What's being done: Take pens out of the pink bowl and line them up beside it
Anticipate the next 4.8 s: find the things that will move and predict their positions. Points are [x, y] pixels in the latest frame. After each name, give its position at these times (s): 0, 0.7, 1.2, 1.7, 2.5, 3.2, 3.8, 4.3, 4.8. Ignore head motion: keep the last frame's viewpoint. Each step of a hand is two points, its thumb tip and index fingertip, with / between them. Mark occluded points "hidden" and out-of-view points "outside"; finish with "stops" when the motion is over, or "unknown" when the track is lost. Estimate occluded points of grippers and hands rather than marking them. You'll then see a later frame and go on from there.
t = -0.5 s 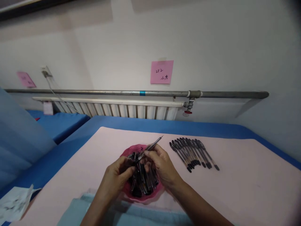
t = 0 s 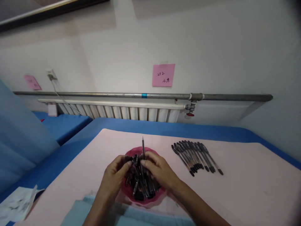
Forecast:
clear pen with black grip: [143, 153] [138, 166] [135, 168] [132, 171] [145, 153] [148, 151] [147, 151] [135, 162] [128, 171]
black pen cap: [128, 159] [121, 154] [121, 154] [120, 156] [121, 156] hidden hidden [115, 158] [115, 154]
left hand: [132, 162]/[133, 162] [123, 157]/[124, 154] [123, 157]/[125, 153] [126, 157]/[125, 160] [127, 157]/[128, 158] [128, 178]/[132, 176] [127, 176]/[130, 176] [122, 158]/[117, 160] [118, 156]/[116, 155]
right hand: [143, 161]/[140, 162] [141, 171]/[135, 168] [141, 174]/[137, 174] [135, 179]/[134, 180] [144, 159]/[145, 161] [147, 155]/[148, 158] [146, 157]/[147, 159] [137, 173]/[138, 174] [135, 183]/[135, 184]

